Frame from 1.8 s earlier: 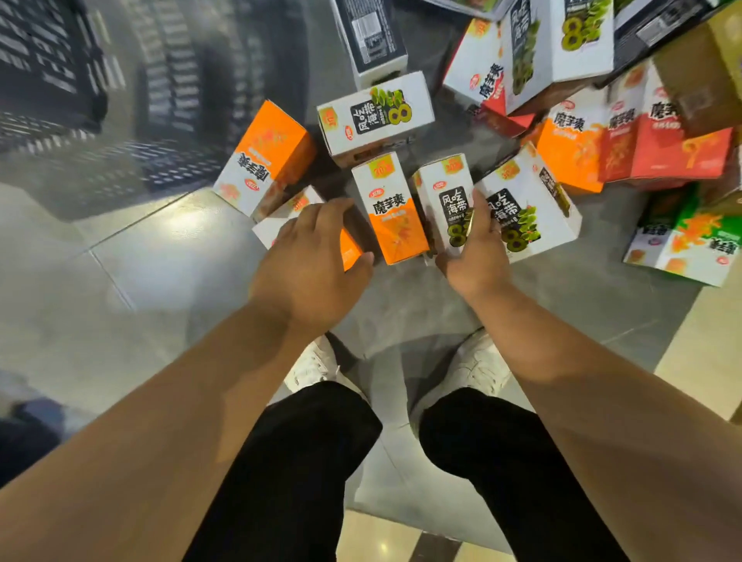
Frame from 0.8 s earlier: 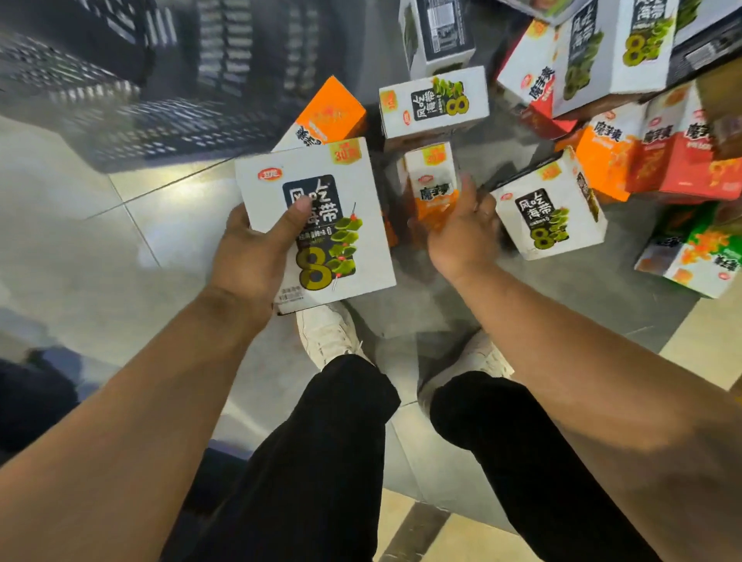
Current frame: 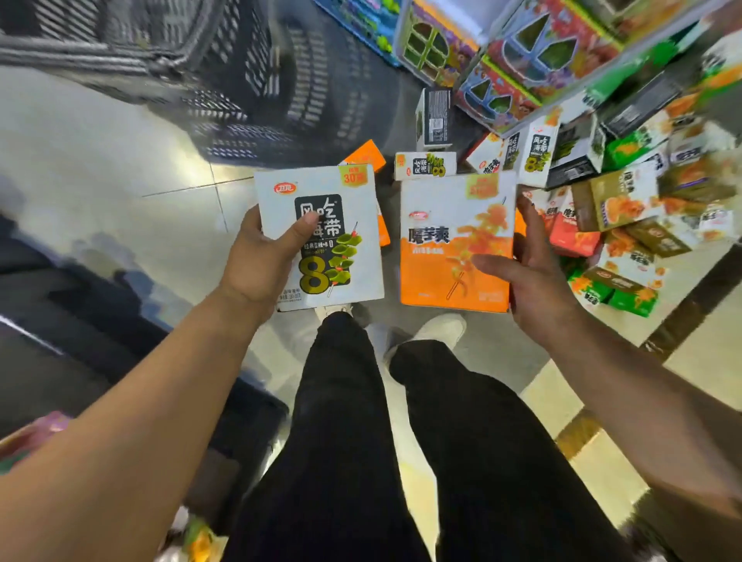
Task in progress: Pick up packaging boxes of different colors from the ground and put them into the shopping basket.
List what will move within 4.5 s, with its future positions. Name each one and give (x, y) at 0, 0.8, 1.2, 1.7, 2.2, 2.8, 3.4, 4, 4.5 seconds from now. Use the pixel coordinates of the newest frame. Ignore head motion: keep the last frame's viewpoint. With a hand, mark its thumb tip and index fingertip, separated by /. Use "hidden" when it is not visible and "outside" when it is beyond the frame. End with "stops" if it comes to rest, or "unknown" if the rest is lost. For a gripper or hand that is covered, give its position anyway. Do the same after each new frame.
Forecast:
white and black seaweed snack box: (321, 236) hidden hidden hidden outside outside (114, 56) (86, 55) (60, 46)
orange and white konjac snack box: (457, 242) hidden hidden hidden outside outside (151, 17) (115, 2) (82, 22)

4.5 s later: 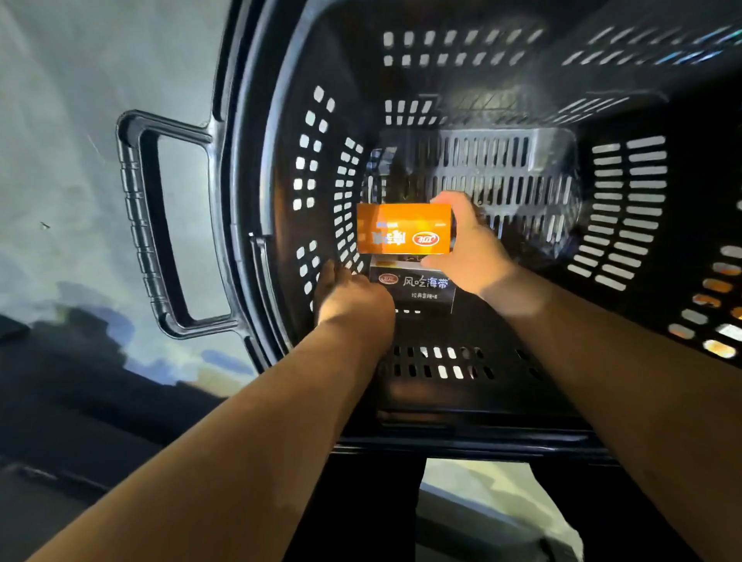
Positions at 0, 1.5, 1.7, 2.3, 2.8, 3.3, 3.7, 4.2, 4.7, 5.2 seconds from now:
orange and white konjac snack box: (403, 228) (385, 237) stops
orange and white konjac snack box: (732, 376) (732, 376) (732, 376) (732, 376) (732, 376) outside outside hidden hidden hidden

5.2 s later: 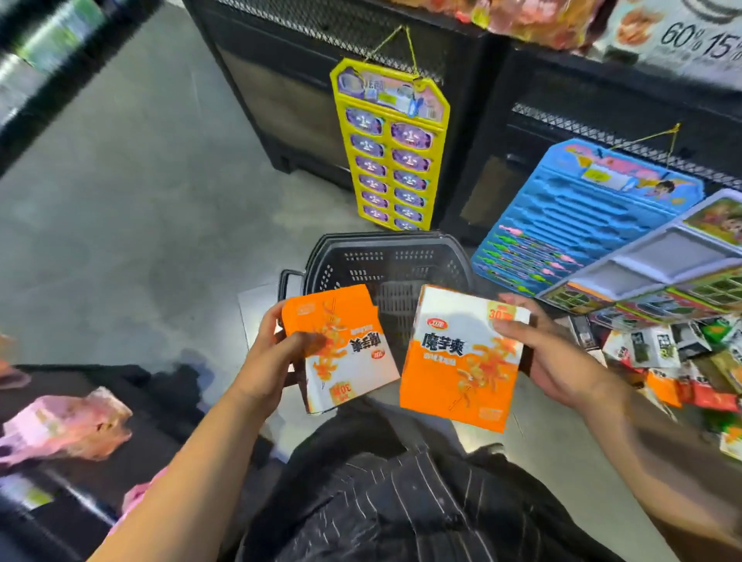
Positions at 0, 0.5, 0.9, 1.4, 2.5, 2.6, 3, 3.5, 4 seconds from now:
orange and white konjac snack box: (464, 357) (368, 252) (358, 269) (349, 292) hidden hidden (349, 295) stops
orange and white konjac snack box: (340, 348) (287, 306) (310, 316) (322, 322) (343, 286) (348, 284) (357, 263) (356, 280) (355, 278)
left hand: (313, 334)/(300, 302) (273, 290)/(262, 279) (297, 307)/(286, 298) (317, 324)/(298, 302) (337, 288)/(330, 264) (341, 286)/(336, 259) (345, 273)/(341, 251) (343, 289)/(336, 266) (342, 277)/(336, 273)
right hand: (483, 322)/(486, 295) (372, 265)/(394, 241) (365, 284)/(375, 263) (358, 303)/(359, 284) (357, 268)/(354, 267) (361, 274)/(359, 263) (361, 275)/(368, 254) (364, 285)/(368, 269) (358, 280)/(368, 267)

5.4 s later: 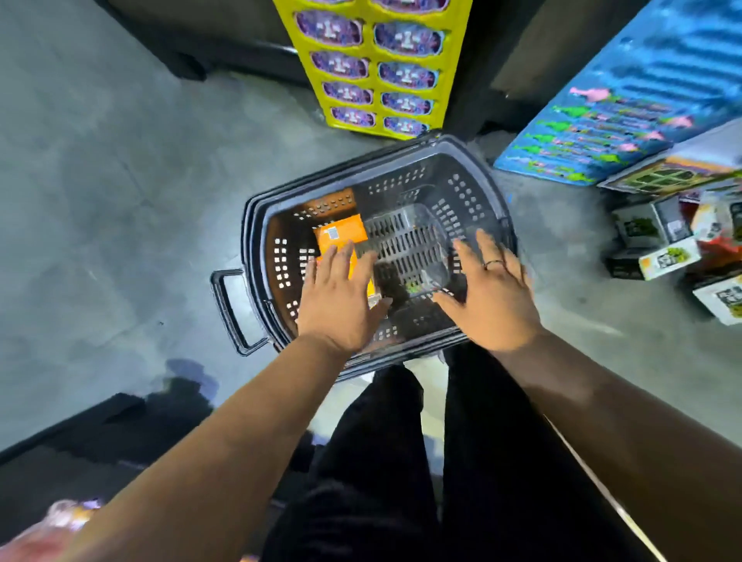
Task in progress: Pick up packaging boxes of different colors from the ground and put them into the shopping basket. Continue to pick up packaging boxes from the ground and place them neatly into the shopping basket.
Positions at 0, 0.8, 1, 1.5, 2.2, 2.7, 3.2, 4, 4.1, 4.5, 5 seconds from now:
white and black seaweed snack box: (661, 260) (661, 260) (661, 260) (661, 260) (661, 260) (665, 266) outside outside outside outside outside
white and black seaweed snack box: (723, 298) (723, 298) (723, 298) (723, 298) (723, 298) (728, 294) outside outside outside hidden hidden
left hand: (391, 292)/(371, 241) outside outside outside (727, 274)/(732, 237) (695, 263)/(692, 238) outside outside unknown
right hand: (441, 292)/(465, 233) outside outside outside outside (739, 305)/outside outside unknown

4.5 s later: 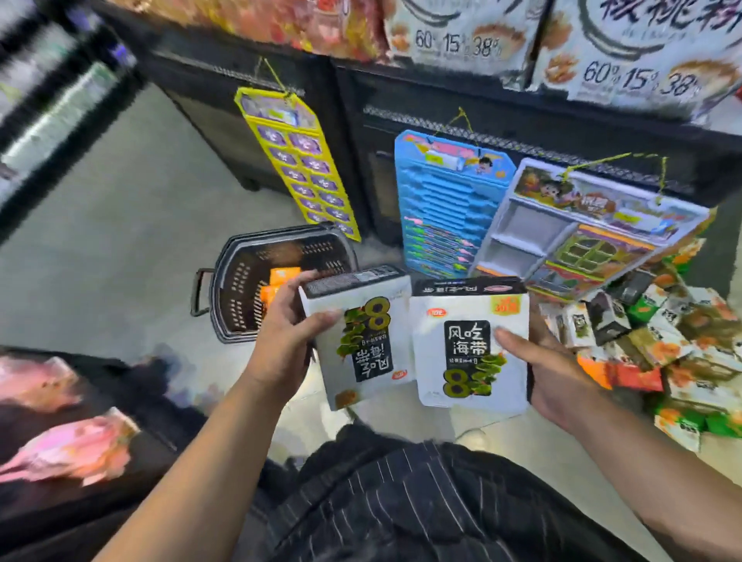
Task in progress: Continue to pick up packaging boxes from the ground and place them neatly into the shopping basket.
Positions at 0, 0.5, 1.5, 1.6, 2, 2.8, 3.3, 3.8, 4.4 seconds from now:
white and black seaweed snack box: (361, 336) (221, 332) (240, 289) (245, 297) (262, 308) (276, 321) (278, 319) (292, 316) (303, 309)
white and black seaweed snack box: (470, 345) (288, 315) (288, 252) (285, 254) (301, 275) (303, 293) (290, 295) stops
left hand: (342, 317)/(323, 276) (160, 302)/(157, 283) (207, 253)/(209, 264) (215, 261)/(217, 271) (242, 277)/(244, 289) (259, 290)/(263, 303) (263, 293)/(261, 300) (272, 291)/(274, 301) (281, 297)/(280, 306)
right hand: (502, 345)/(487, 304) (270, 307)/(308, 280) (284, 245)/(295, 220) (279, 248)/(293, 226) (306, 278)/(309, 260) (302, 296)/(307, 280) (298, 299)/(302, 277) (292, 303)/(290, 309) (298, 294)/(301, 306)

